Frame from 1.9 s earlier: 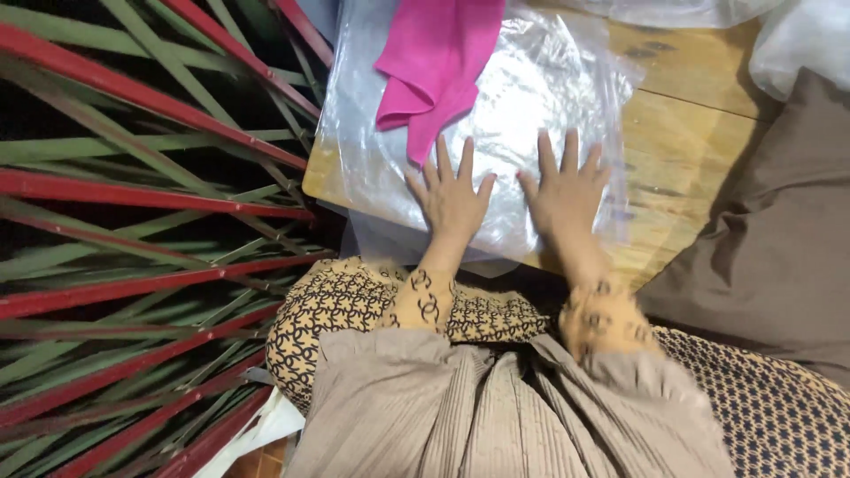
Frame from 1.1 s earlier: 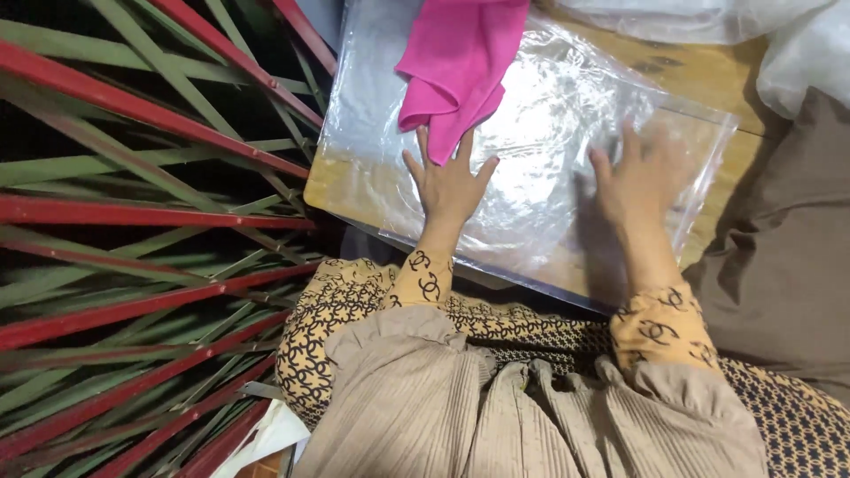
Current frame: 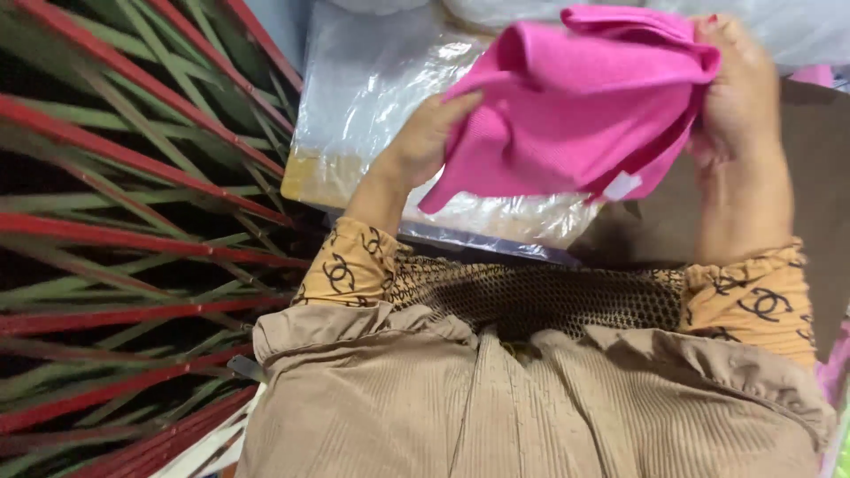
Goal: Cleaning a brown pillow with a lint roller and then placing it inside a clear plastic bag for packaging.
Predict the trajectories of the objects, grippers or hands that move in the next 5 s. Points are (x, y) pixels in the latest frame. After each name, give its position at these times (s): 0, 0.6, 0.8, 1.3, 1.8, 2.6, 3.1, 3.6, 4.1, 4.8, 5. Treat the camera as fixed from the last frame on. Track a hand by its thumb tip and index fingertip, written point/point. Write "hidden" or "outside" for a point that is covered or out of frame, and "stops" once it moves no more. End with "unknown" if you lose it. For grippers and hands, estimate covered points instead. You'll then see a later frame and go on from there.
pink cloth: (578, 106) (522, 91) (554, 80) (573, 108) (587, 96) (509, 133) (476, 154) (487, 152) (481, 110) (460, 145) (559, 146)
clear plastic zip bag: (498, 206) (498, 206) (498, 206) (498, 206) (498, 206) (498, 206) (498, 206) (498, 206) (489, 150) (463, 115) (485, 130)
left hand: (484, 94)/(504, 106) (419, 83)/(425, 87) (442, 84)/(436, 75) (443, 112)/(450, 77) (423, 90)/(426, 83) (501, 130)/(518, 122) (418, 189)/(433, 185) (432, 153)/(417, 128) (440, 123)/(427, 91) (395, 110)/(368, 91) (407, 126)/(380, 105)
right hand: (696, 16)/(690, 37) (636, 114)/(637, 81) (693, 93)/(704, 80) (710, 113)/(698, 93) (747, 114)/(745, 74) (528, 135)/(544, 64) (495, 211)/(493, 199) (461, 163)/(458, 136) (473, 113)/(459, 135) (428, 171)/(424, 140) (542, 154)/(552, 150)

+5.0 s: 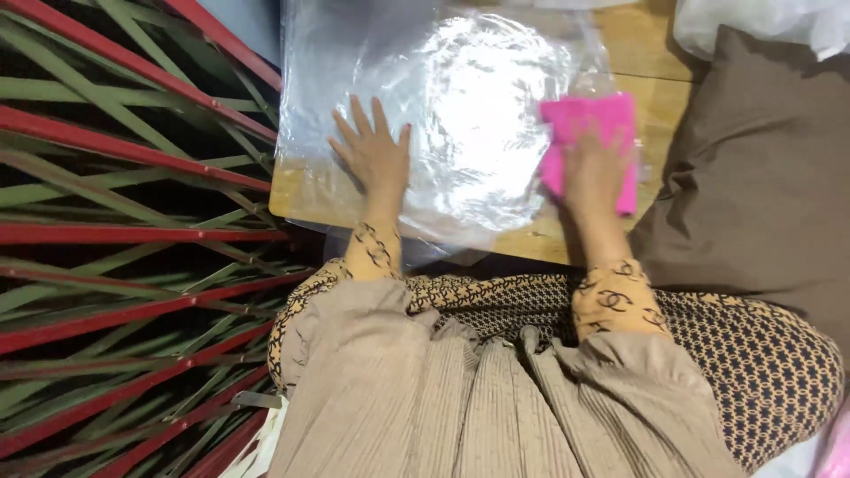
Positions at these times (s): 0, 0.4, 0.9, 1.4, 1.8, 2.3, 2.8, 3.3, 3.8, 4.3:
pink cloth: (588, 150) (551, 175) (537, 184) (499, 160) (558, 115) (584, 70) (619, 82) (656, 152) (570, 172) (528, 146)
clear plastic zip bag: (498, 126) (492, 148) (501, 141) (492, 135) (471, 118) (467, 105) (502, 132) (553, 207) (536, 192) (514, 146)
left hand: (407, 126)/(374, 101) (465, 180)/(430, 150) (459, 184)/(427, 147) (456, 207)/(429, 147) (450, 119)/(415, 82) (462, 124)/(419, 88) (467, 140)/(426, 86) (516, 229)/(523, 152) (514, 230)/(479, 164) (477, 172)/(437, 137)
right hand: (565, 150)/(577, 144) (525, 193)/(529, 183) (510, 198)/(508, 176) (461, 174)/(457, 141) (539, 117)/(548, 103) (555, 77)/(562, 57) (602, 84)/(606, 74) (673, 149)/(669, 126) (541, 175)/(554, 144) (510, 154)/(512, 148)

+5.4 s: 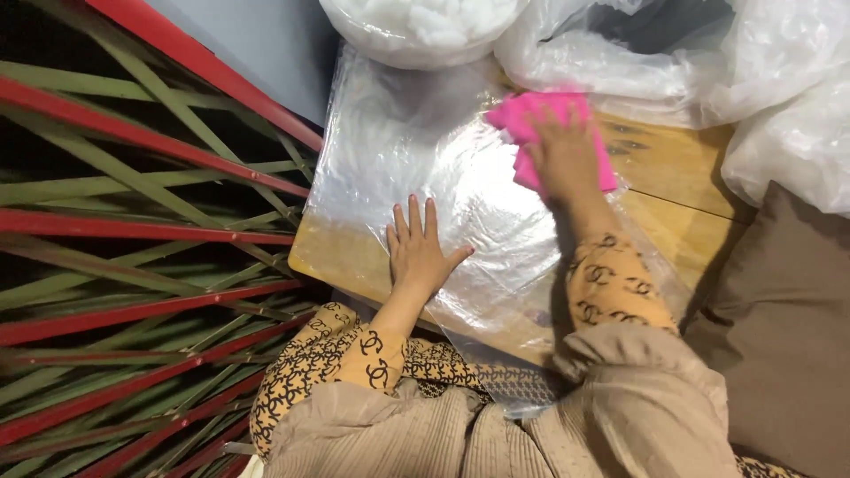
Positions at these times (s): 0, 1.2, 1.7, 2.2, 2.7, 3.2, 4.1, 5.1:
pink cloth: (555, 143) (594, 334) (718, 272) (579, 263) (577, 293) (600, 295) (509, 169) (824, 162)
clear plastic zip bag: (505, 252) (543, 277) (745, 185) (525, 210) (540, 222) (542, 243) (548, 247) (630, 155)
left hand: (476, 252)/(429, 204) (624, 225)/(626, 223) (637, 53)/(635, 43) (417, 179)/(415, 179) (502, 334)/(488, 259) (495, 361)/(479, 285) (473, 246)/(442, 184) (406, 89)/(443, 134)
right hand: (524, 144)/(521, 111) (552, 335)/(548, 337) (699, 299)/(739, 262) (563, 274)/(566, 240) (545, 311)/(549, 306) (569, 287)/(570, 252) (503, 179)/(501, 153) outside

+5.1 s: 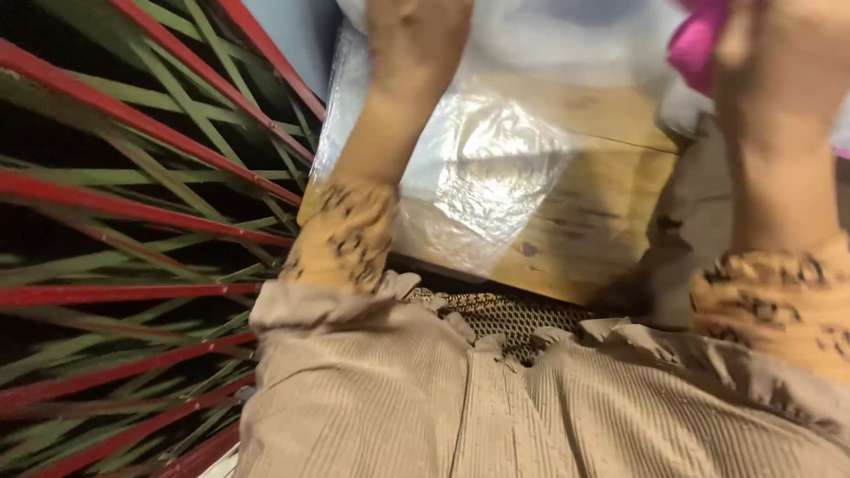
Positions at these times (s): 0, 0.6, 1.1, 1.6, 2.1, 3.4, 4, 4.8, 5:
pink cloth: (699, 46) (596, 236) (510, 198) (551, 194) (532, 164) (577, 105) (578, 257) (678, 86) (593, 61)
clear plastic zip bag: (564, 40) (523, 126) (488, 131) (517, 178) (516, 174) (505, 188) (529, 194) (531, 131) (477, 141)
left hand: outside/(433, 21) (460, 227)/(461, 223) (475, 201)/(460, 180) (485, 227)/(462, 201) (484, 163)/(464, 136) (482, 122)/(467, 106) (555, 79)/(574, 56) (376, 75)/(380, 83) (367, 108)/(371, 105)
right hand: (744, 9)/(740, 13) (600, 230)/(622, 190) (507, 200)/(510, 180) (525, 207)/(542, 171) (525, 169)/(529, 154) (585, 93)/(578, 79) (586, 231)/(633, 207) (682, 58)/(683, 54) (597, 53)/(594, 54)

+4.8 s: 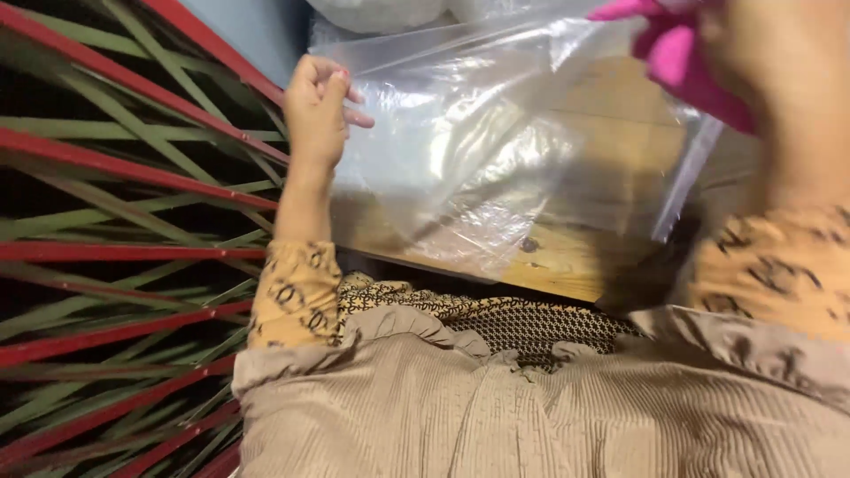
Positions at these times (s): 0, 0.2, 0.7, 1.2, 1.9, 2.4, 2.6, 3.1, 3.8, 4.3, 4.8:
pink cloth: (684, 53) (585, 31) (468, 193) (474, 223) (463, 232) (536, 190) (610, 172) (628, 171) (513, 135) (506, 94) (533, 193)
clear plastic zip bag: (518, 119) (463, 132) (510, 156) (516, 161) (532, 154) (538, 152) (514, 150) (470, 151) (478, 178) (462, 167) (463, 162)
left hand: (340, 73)/(346, 82) (342, 105)/(346, 102) (434, 183)/(419, 153) (425, 200)/(420, 148) (432, 157)/(420, 128) (490, 188)/(459, 157) (475, 203)/(440, 171) (450, 208)/(413, 178) (458, 180)/(426, 146) (482, 146)/(455, 116) (503, 184)/(477, 150)
right hand: (688, 20)/(689, 16) (590, 21)/(586, 24) (457, 191)/(451, 169) (482, 214)/(478, 213) (436, 228)/(451, 206) (536, 197)/(533, 173) (578, 183)/(584, 158) (586, 165)/(576, 161) (526, 153)/(530, 129) (505, 98)/(519, 72) (535, 196)/(540, 168)

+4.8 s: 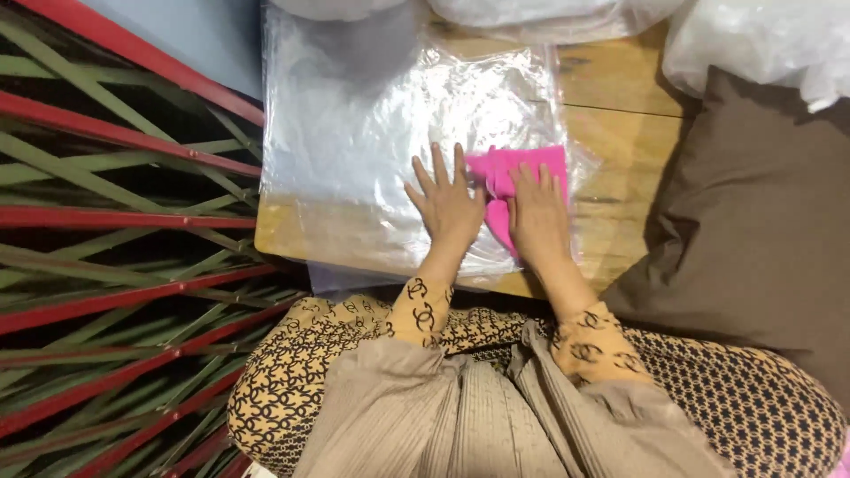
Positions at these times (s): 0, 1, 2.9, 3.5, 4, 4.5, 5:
pink cloth: (522, 193) (628, 93) (625, 133) stops
clear plastic zip bag: (445, 159) (462, 161) (514, 186) (534, 152) (512, 159) stops
brown pillow: (757, 226) (757, 226) (757, 226) (757, 226) (757, 226) (819, 249) outside
left hand: (489, 182)/(459, 145) (596, 105)/(584, 60) (441, 204)/(455, 204) (453, 253)/(456, 234) (508, 260)/(495, 222) (754, 216)/(710, 163) (824, 226)/(755, 194)
right hand: (523, 192)/(527, 161) (620, 101)/(646, 53) unknown

